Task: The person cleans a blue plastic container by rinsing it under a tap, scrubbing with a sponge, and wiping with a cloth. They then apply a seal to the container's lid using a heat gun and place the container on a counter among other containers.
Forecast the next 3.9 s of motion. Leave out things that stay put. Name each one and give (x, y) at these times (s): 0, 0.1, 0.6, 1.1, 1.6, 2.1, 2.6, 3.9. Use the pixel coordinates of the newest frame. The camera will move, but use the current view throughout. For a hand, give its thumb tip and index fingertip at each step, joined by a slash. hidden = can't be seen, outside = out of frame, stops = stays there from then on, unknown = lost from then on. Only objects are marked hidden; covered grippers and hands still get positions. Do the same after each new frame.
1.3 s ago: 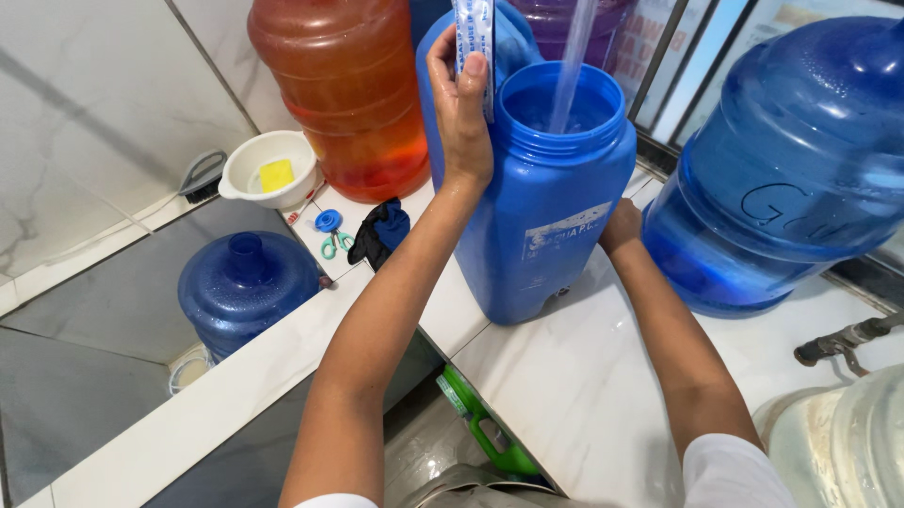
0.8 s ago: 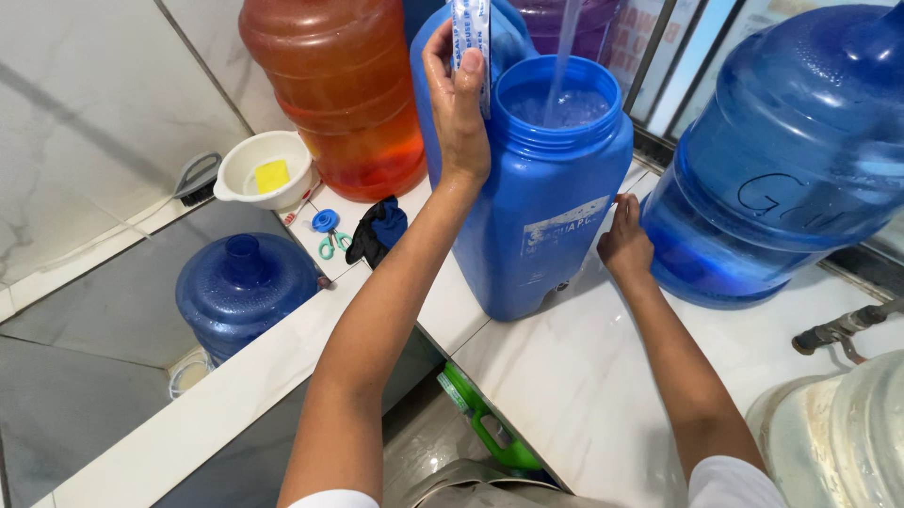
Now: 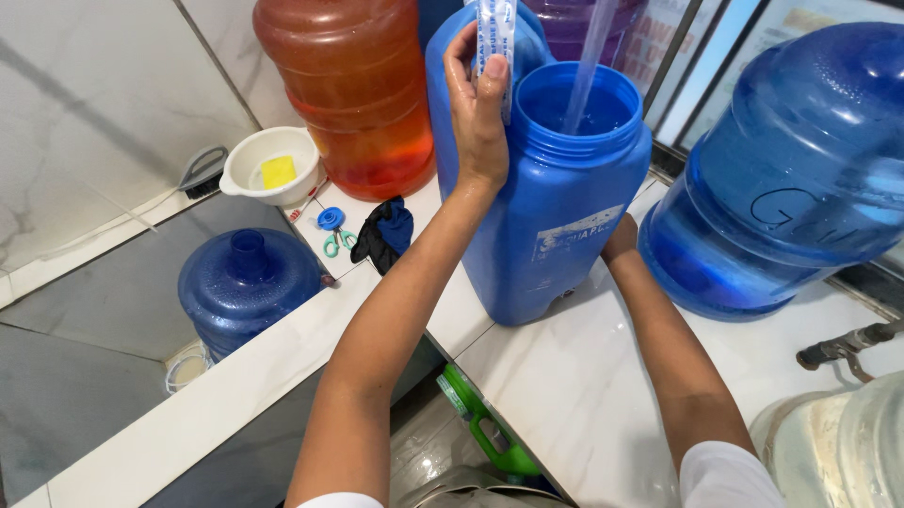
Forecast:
purple lid with printed plastic seal: (496, 48) (498, 48) (500, 44) (500, 42) (500, 41) (501, 43) (502, 42) (589, 63)
left hand: (496, 68)/(479, 25) (497, 67)/(479, 25) (501, 66)/(481, 26) (498, 65)/(487, 25) (500, 66)/(491, 26) (499, 70)/(490, 26) (500, 67)/(489, 24) (614, 107)/(572, 43)
right hand: (579, 211)/(584, 200) (579, 202)/(583, 189) (581, 192)/(584, 175) (594, 219)/(605, 183) (592, 233)/(636, 195) (583, 209)/(588, 200) (581, 195)/(587, 176) (684, 48)/(653, 35)

